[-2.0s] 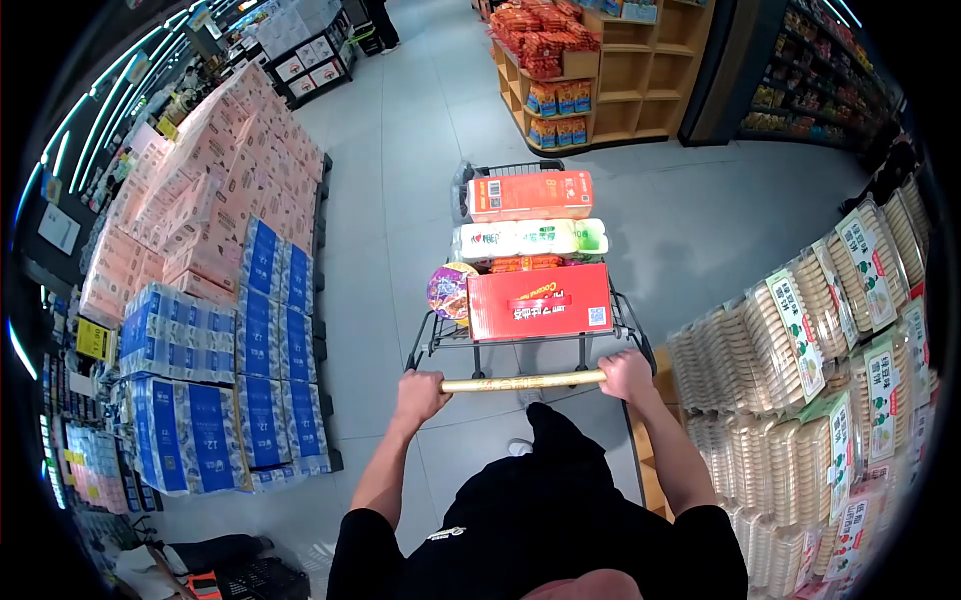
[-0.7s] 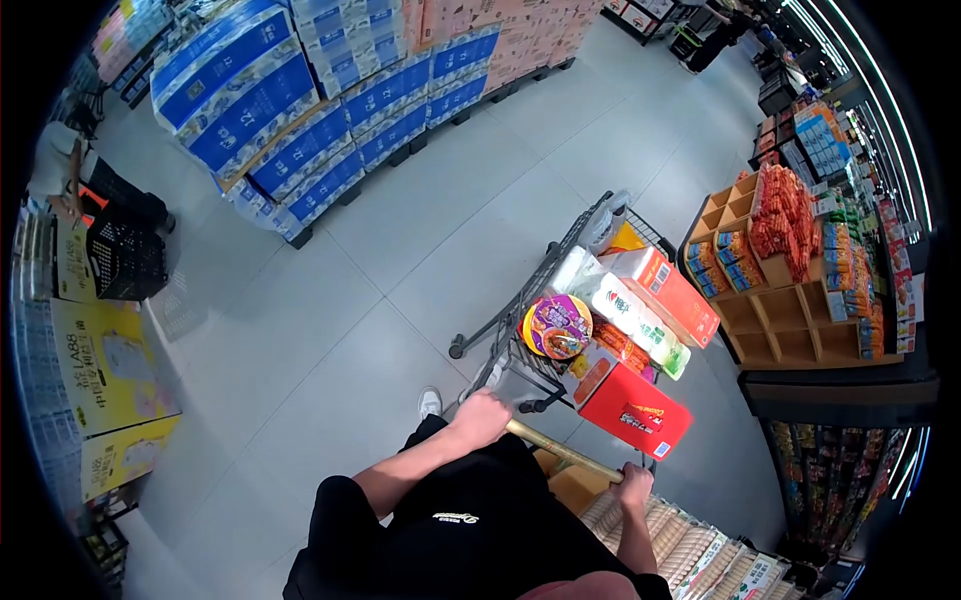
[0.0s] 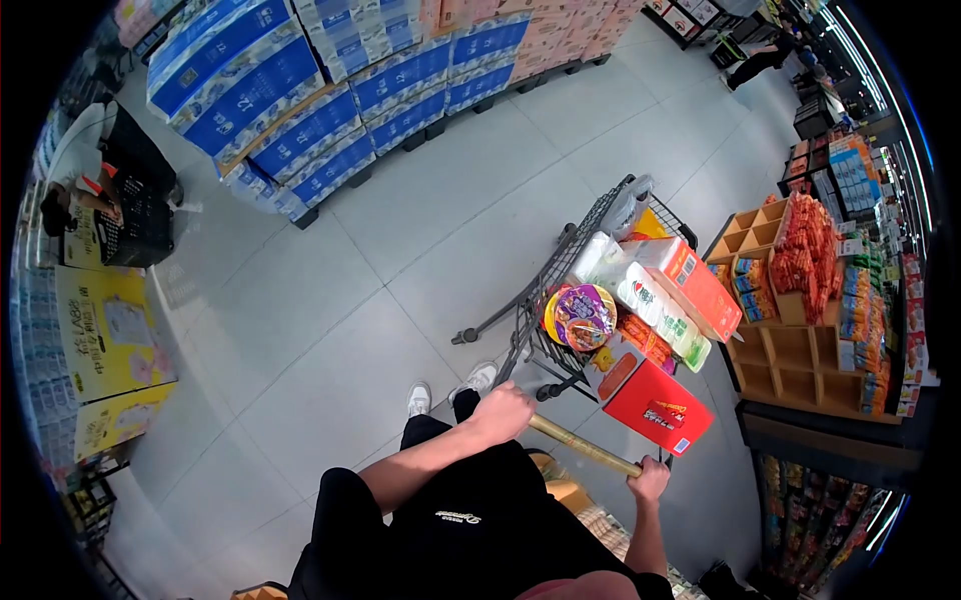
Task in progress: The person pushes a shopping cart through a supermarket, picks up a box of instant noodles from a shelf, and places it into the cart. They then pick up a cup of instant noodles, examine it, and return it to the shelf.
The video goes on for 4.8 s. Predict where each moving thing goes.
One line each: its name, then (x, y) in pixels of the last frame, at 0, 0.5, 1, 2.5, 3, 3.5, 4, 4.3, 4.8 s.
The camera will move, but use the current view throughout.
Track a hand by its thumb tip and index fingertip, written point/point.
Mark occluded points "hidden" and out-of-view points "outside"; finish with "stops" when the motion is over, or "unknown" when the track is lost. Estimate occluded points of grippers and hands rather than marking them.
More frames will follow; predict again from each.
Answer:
loaded metal shopping cart: (613, 327) (656, 283) (677, 218) (730, 158) (739, 132) (742, 105) (750, 96) (755, 93) (757, 84)
left hand: (522, 421)/(518, 414) (557, 326)/(551, 319) (577, 206)/(574, 202) (667, 131)/(665, 126) (680, 108)/(679, 105) (690, 83)/(690, 81) (708, 78)/(708, 76) (719, 79)/(719, 77) (724, 70)/(724, 68)
right hand: (637, 466)/(642, 468) (668, 395)/(672, 396) (673, 320)/(676, 318) (732, 223)/(732, 223) (741, 190)/(743, 191) (744, 156)/(746, 158) (755, 140)/(758, 141) (762, 136)/(764, 136) (763, 123)/(765, 122)

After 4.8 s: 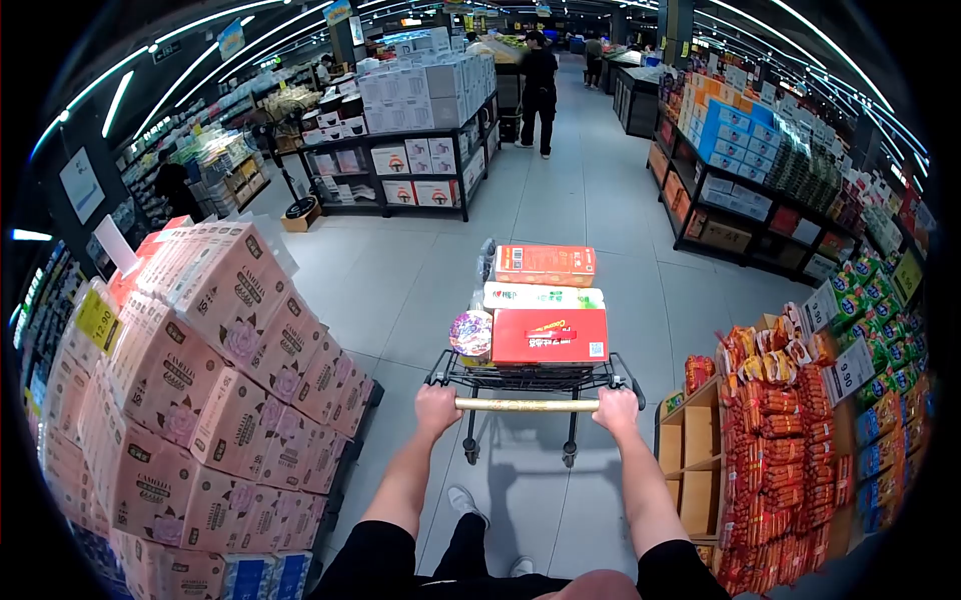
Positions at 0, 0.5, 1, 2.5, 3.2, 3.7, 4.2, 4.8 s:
loaded metal shopping cart: (538, 333) (530, 265) (537, 221) (573, 150) (590, 137) (602, 133) (611, 125) (621, 118)
left hand: (454, 404)/(451, 404) (454, 313)/(452, 312) (470, 256)/(468, 255) (521, 164)/(519, 162) (550, 149)/(549, 148) (561, 143)/(562, 141) (575, 134)/(575, 132) (590, 124)/(590, 123)
right hand: (601, 409)/(604, 404) (581, 337)/(584, 335) (576, 279)/(578, 278) (585, 183)/(588, 180) (610, 165)/(612, 161) (619, 156)/(621, 153) (628, 146)/(629, 144) (636, 138)/(638, 135)

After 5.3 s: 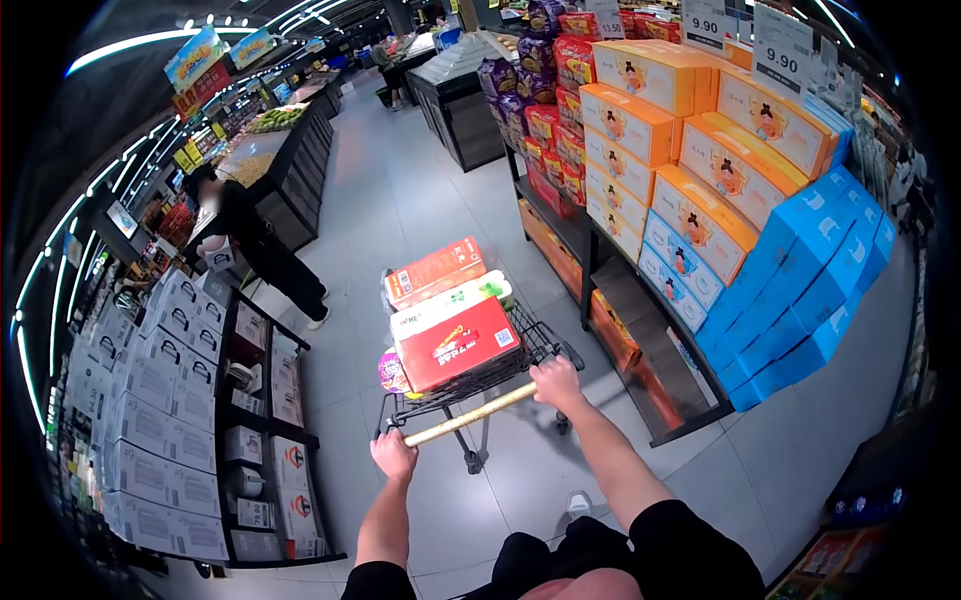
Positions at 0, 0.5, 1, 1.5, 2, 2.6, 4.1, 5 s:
loaded metal shopping cart: (458, 342) (448, 268) (432, 216) (423, 182) (419, 162) (413, 142) (457, 111) (491, 94)
left hand: (407, 443)/(404, 442) (404, 357)/(402, 355) (396, 286)/(394, 284) (386, 236)/(384, 235) (380, 210)/(379, 208) (376, 176)/(374, 175) (413, 131)/(411, 132) (455, 107)/(456, 107)
right hand: (541, 387)/(541, 380) (520, 303)/(518, 293) (493, 242)/(492, 234) (470, 205)/(470, 199) (453, 178)/(453, 174) (437, 163)/(443, 164) (448, 129)/(451, 130) (481, 113)/(484, 114)

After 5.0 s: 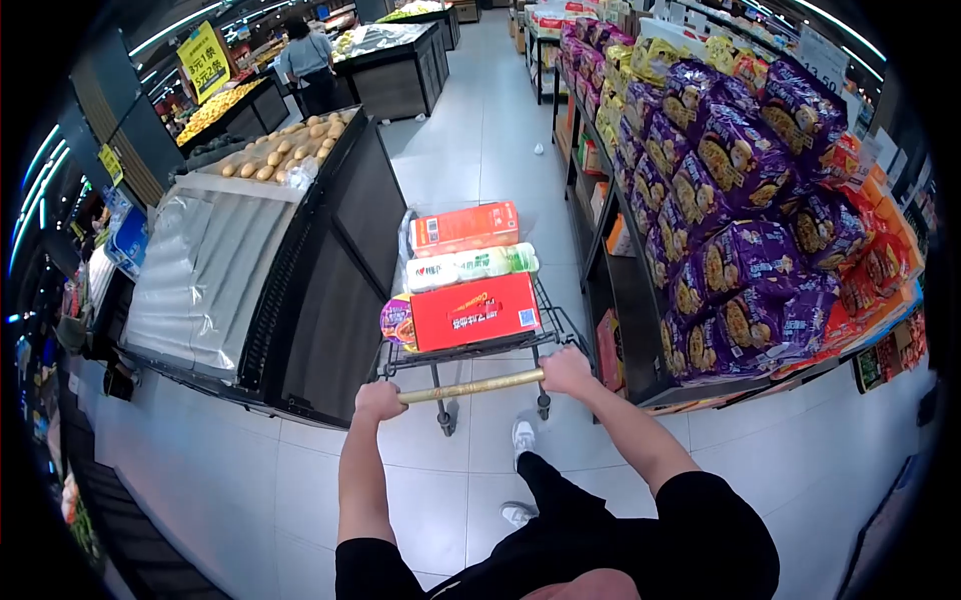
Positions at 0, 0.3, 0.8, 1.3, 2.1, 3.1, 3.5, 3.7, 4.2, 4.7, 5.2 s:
loaded metal shopping cart: (471, 304) (469, 262) (468, 212) (459, 184) (458, 172) (470, 226) (468, 237) (464, 247) (459, 279) (450, 321) (450, 368)
left hand: (404, 407)/(395, 402) (402, 354)/(394, 350) (398, 286)/(394, 284) (397, 248)/(393, 247) (398, 231)/(393, 234) (391, 291)/(392, 287) (390, 303)/(384, 299) (385, 312)/(382, 307) (375, 352)/(373, 346) (364, 398)/(360, 393) (355, 457)/(351, 452)
right hand: (551, 378)/(550, 372) (540, 326)/(541, 321) (522, 264)/(524, 262) (505, 230)/(506, 227) (497, 211)/(498, 207) (514, 278)/(517, 277) (512, 299)/(516, 299) (509, 314)/(513, 314) (512, 360)/(515, 358) (506, 412)/(509, 412) (499, 487)/(506, 485)

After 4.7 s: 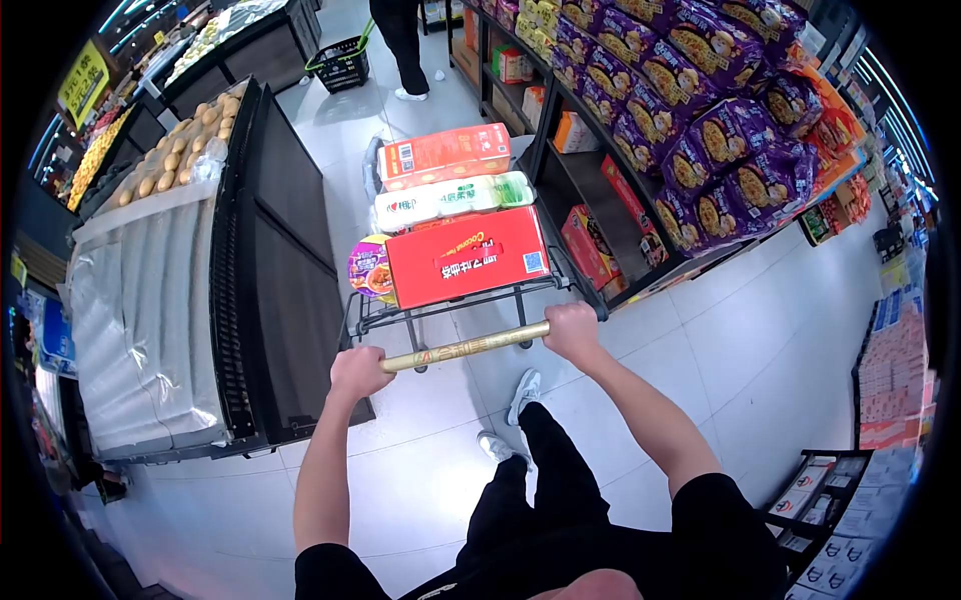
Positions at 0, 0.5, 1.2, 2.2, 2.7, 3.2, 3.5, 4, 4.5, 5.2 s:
loaded metal shopping cart: (458, 247) (472, 302) (480, 333) (489, 325) (487, 322) (484, 318) (483, 319) (480, 318) stops
left hand: (389, 374)/(380, 370) (407, 444)/(399, 441) (429, 475)/(416, 475) (424, 470)/(417, 471) (428, 469)/(421, 469) (421, 464)/(415, 464) (417, 463)/(410, 463) (416, 462)/(409, 462) (414, 459)/(407, 459) (399, 456)/(397, 450)
right hand: (551, 328)/(555, 327) (575, 408)/(578, 404) (586, 434)/(579, 424) (582, 425)/(585, 421) (584, 424)/(587, 421) (579, 425)/(581, 422) (575, 427)/(578, 426) (574, 426)/(576, 425) (572, 425)/(577, 425) (568, 424)/(567, 420)

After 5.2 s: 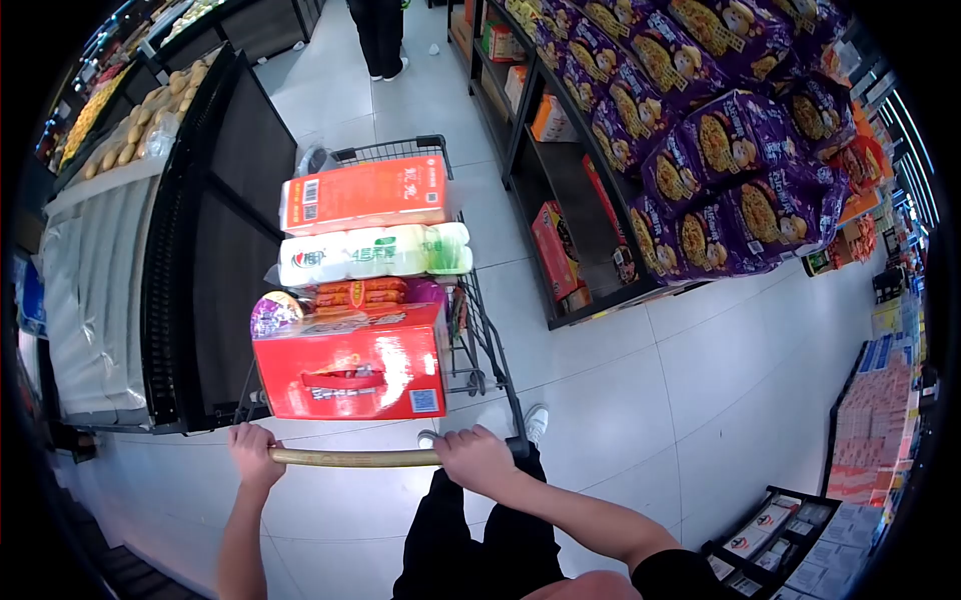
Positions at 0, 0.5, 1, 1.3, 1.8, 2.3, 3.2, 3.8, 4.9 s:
loaded metal shopping cart: (375, 307) (468, 297) (512, 322) stops
red and yellow instant noodle box: (607, 213) (607, 213) (607, 213) (607, 213) (637, 277) (637, 283) (638, 297) (601, 412) (627, 447)
left hand: (273, 449)/(269, 442) (446, 514)/(436, 507) (649, 381)/(647, 371) (663, 329)/(654, 304) (659, 292)/(644, 288) (671, 312)/(659, 284) (668, 304)/(654, 304) (599, 390)/(589, 389) (550, 575)/(538, 535)
right hand: (450, 453)/(450, 449) (511, 470)/(511, 465) (649, 455)/(646, 457) (680, 374)/(681, 374) (721, 266)/(721, 258) (732, 270)/(733, 273) (737, 304)/(733, 300) (678, 403)/(674, 401) (767, 499)/(765, 479)

